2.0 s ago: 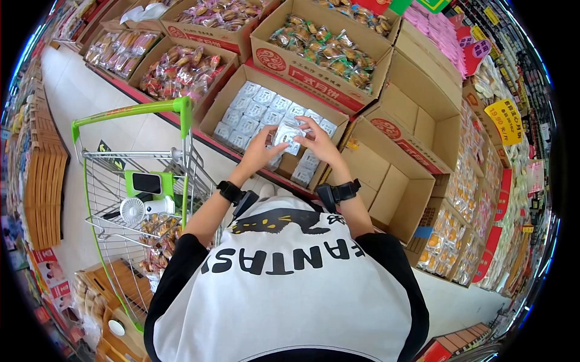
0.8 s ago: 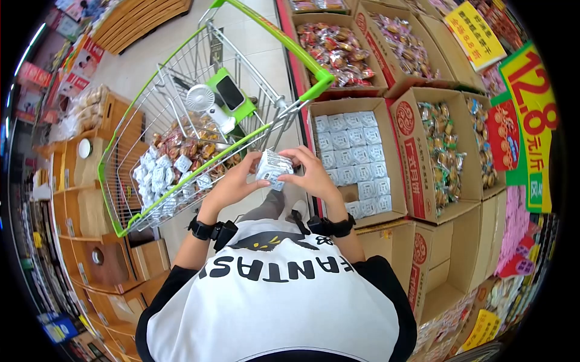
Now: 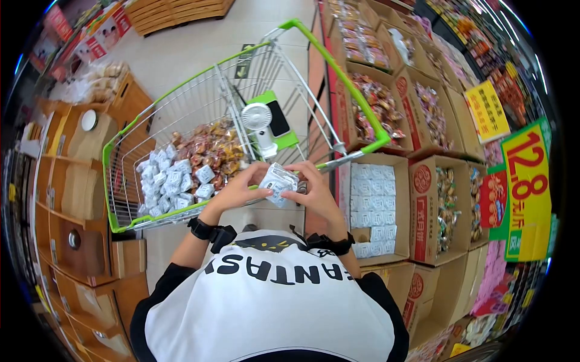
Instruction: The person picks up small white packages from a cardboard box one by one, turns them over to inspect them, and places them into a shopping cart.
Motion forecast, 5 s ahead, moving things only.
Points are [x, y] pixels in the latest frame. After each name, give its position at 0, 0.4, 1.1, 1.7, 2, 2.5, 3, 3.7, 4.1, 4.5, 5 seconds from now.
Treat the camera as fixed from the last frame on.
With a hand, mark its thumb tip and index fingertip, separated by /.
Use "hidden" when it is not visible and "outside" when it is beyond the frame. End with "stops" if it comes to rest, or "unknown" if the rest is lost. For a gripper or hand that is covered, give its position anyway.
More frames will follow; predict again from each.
bunch of small white packages: [279, 183] [217, 182] [191, 191] [171, 186] [171, 186] [171, 186] [171, 186] hidden hidden hidden hidden
left hand: [271, 191]/[272, 168] [193, 181]/[194, 170] [164, 190]/[169, 192] [128, 186]/[130, 184] [142, 189]/[146, 185] [177, 181]/[182, 180] [219, 174]/[223, 173] [340, 200]/[342, 201] [372, 221]/[373, 223] [375, 225]/[374, 228] [362, 242]/[358, 242]
right hand: [285, 193]/[289, 167] [209, 180]/[208, 159] [177, 188]/[181, 177] [146, 180]/[142, 166] [163, 184]/[160, 180] [190, 190]/[187, 186] [237, 188]/[234, 183] [345, 219]/[344, 211] [390, 241]/[390, 235] [391, 241]/[390, 239] [367, 239]/[367, 235]

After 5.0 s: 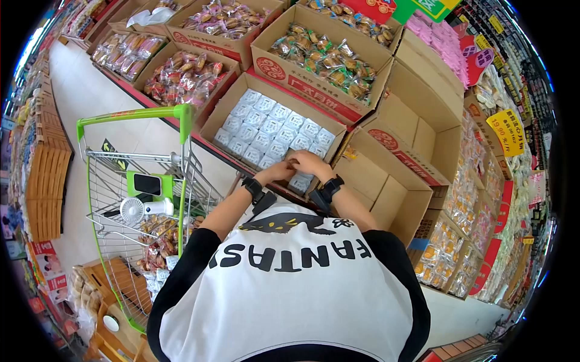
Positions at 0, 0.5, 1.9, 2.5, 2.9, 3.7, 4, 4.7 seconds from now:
bunch of small white packages: [302, 181] [302, 181] [303, 177] [303, 176] [303, 176] [295, 155] [294, 152] [290, 150]
left hand: [294, 169]/[294, 170] [296, 176]/[296, 174] [296, 179]/[298, 179] [296, 185]/[300, 183] [296, 189]/[301, 184] [291, 164]/[286, 158] [288, 160]/[279, 149] [277, 142]/[279, 144]
right hand: [294, 163]/[291, 159] [297, 169]/[294, 165] [302, 167]/[298, 165] [307, 169]/[299, 164] [309, 168]/[302, 164] [298, 147]/[302, 135] [302, 142]/[311, 133] [293, 144]/[294, 135]

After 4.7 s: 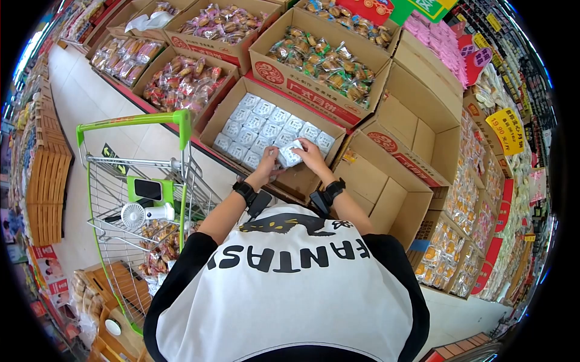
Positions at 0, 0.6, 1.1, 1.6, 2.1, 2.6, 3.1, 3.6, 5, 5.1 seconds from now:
bunch of small white packages: [289, 155] [289, 155] [276, 149] [217, 175] [188, 239] [188, 251] [165, 288] [161, 306] [155, 313] [155, 313]
left hand: [277, 146]/[279, 148] [291, 154]/[283, 146] [279, 152]/[271, 133] [221, 181]/[201, 156] [199, 246]/[174, 236] [190, 251]/[176, 245] [161, 286]/[157, 282] [159, 310]/[161, 308] [158, 301]/[158, 296] [157, 297]/[158, 292]
right hand: [293, 148]/[293, 139] [292, 148]/[295, 136] [282, 147]/[283, 131] [224, 173]/[215, 149] [201, 237]/[180, 218] [200, 247]/[184, 228] [167, 284]/[164, 270] [159, 301]/[158, 287] [164, 301]/[162, 300] [164, 297]/[163, 296]

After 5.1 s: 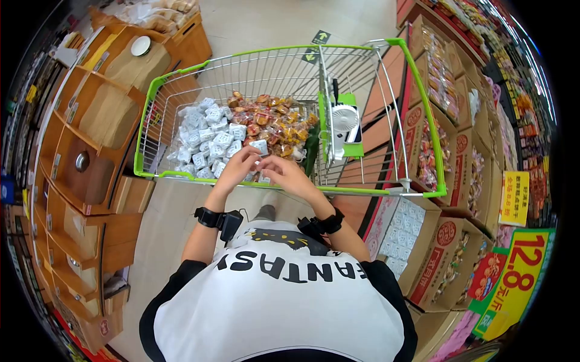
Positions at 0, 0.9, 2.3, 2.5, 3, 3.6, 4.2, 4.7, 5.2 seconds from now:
left hand: [256, 153]/[261, 152] [372, 219]/[375, 219] [400, 265]/[395, 265] [396, 264]/[392, 265] [392, 263]/[390, 263] [393, 263]/[393, 264] stops
right hand: [266, 170]/[262, 164] [364, 238]/[361, 234] [394, 263]/[388, 260] [395, 267]/[388, 265] [394, 271]/[388, 270] [394, 274]/[390, 271] stops

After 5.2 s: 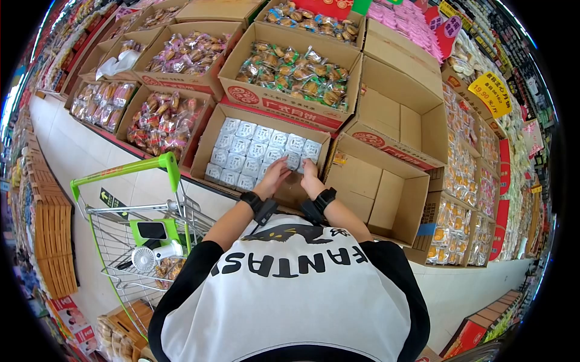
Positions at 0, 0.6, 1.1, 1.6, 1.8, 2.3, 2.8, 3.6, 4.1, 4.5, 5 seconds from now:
bunch of small white packages: [296, 162] [295, 160] [295, 162] [294, 163] [290, 165] [261, 153] [231, 173] [213, 225] [217, 255] [196, 285] [188, 333]
left hand: [284, 162]/[287, 156] [283, 162]/[286, 155] [283, 162]/[288, 156] [283, 165]/[287, 159] [274, 169]/[279, 164] [236, 165]/[242, 162] [212, 191]/[220, 186] [208, 242]/[211, 235] [221, 267]/[216, 268] [206, 290]/[198, 294] [197, 333]/[194, 337]
right hand: [304, 155]/[300, 158] [305, 152]/[305, 151] [304, 150]/[307, 149] [302, 155]/[308, 153] [301, 155]/[303, 156] [279, 153]/[280, 147] [245, 180]/[245, 154] [229, 226]/[210, 202] [235, 256]/[209, 238] [213, 283]/[187, 269] [196, 331]/[175, 325]

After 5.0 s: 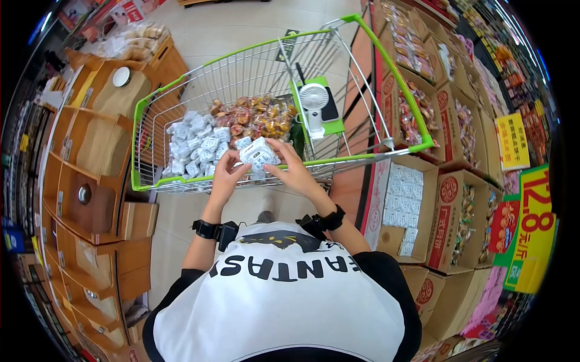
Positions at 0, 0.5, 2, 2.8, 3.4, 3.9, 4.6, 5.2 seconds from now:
bunch of small white packages: [258, 157] [212, 157] [196, 144] hidden hidden hidden hidden hidden
left hand: [249, 165]/[240, 160] [202, 159]/[200, 157] [206, 151]/[211, 151] [296, 155]/[301, 154] [388, 193]/[390, 194] [414, 217]/[418, 217] [422, 222]/[426, 225] [415, 236]/[417, 238]
right hand: [267, 168]/[269, 139] [222, 157]/[224, 145] [232, 149]/[229, 148] [310, 166]/[305, 162] [392, 204]/[390, 198] [415, 228]/[416, 225] [420, 245]/[420, 244] [415, 242]/[408, 243]

